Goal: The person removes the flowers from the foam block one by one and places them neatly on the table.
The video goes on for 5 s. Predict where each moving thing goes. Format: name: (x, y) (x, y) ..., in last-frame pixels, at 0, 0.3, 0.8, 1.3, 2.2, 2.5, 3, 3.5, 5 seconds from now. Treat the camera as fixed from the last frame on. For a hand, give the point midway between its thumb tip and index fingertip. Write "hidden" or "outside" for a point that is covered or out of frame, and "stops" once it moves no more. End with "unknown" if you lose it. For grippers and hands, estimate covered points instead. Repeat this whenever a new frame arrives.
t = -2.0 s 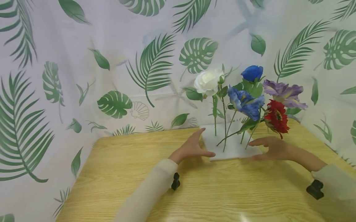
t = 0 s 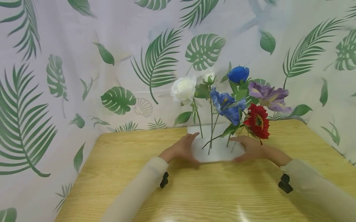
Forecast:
white foam block: (216, 145) (206, 145) (184, 147) (165, 148) (154, 147) stops
purple iris: (268, 98) (253, 98) (226, 99) (202, 100) (187, 102) (187, 102) (187, 102) (187, 102) (184, 102)
blue rose: (238, 76) (225, 77) (199, 79) (179, 80) (168, 81) stops
red sunflower: (257, 121) (240, 122) (209, 123) (181, 125) (159, 125) stops
left hand: (203, 145) (195, 144) (175, 146) (156, 147) (145, 144) (145, 144) (145, 141) (147, 140) (147, 143)
right hand: (233, 146) (222, 147) (202, 147) (184, 148) (173, 147) (173, 146) (172, 137) (173, 134) (171, 133)

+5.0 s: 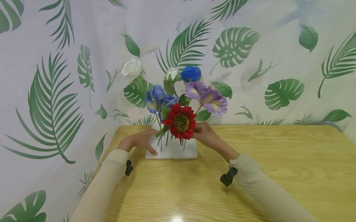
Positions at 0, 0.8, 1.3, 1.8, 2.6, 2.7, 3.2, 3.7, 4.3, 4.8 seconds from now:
purple iris: (206, 99) (207, 100) (209, 98) (224, 91) (243, 87) (243, 88) (235, 94) (226, 101) (218, 109) (208, 119)
right hand: (191, 131) (192, 131) (195, 130) (201, 124) (219, 125) (221, 126) (227, 131) (221, 136) (217, 143) (214, 146)

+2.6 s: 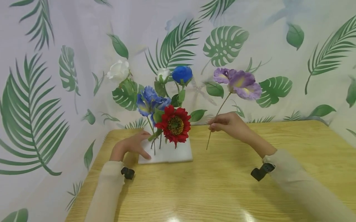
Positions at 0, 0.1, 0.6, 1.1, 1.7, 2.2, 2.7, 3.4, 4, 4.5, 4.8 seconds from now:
purple iris: (235, 86) (235, 87) (228, 93) (219, 100) (211, 109) (202, 120) (202, 123) stops
right hand: (213, 124) (215, 126) (221, 131) (214, 136) (211, 143) (208, 146) (207, 148) (207, 149) (207, 142) (196, 131) (190, 129)

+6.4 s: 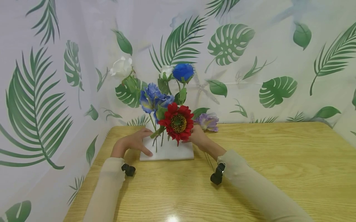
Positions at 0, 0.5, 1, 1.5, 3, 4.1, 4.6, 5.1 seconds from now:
blue rose: (183, 73) (182, 73) (194, 74) (184, 71) (228, 72) (229, 101) (225, 110) (223, 120)
right hand: (186, 130) (185, 130) (186, 129) (186, 130) (217, 136) (234, 156) (234, 159) (234, 164)

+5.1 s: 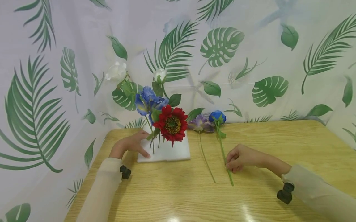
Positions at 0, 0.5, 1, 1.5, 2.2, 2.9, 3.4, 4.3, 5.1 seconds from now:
right hand: (229, 162) (228, 162) (228, 158) (224, 150) (189, 141) (172, 137) (168, 135) (164, 135) (161, 132)

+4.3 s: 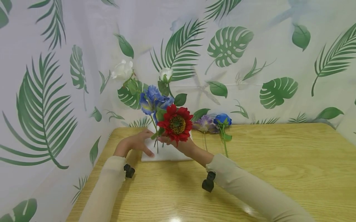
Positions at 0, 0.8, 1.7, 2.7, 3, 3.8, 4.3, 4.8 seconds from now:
red sunflower: (177, 124) (172, 123) (178, 115) (204, 97) (210, 83) (239, 61) (246, 69) (243, 84)
right hand: (169, 135) (166, 131) (166, 133) (181, 128) (191, 124) (223, 110) (239, 115) (245, 126)

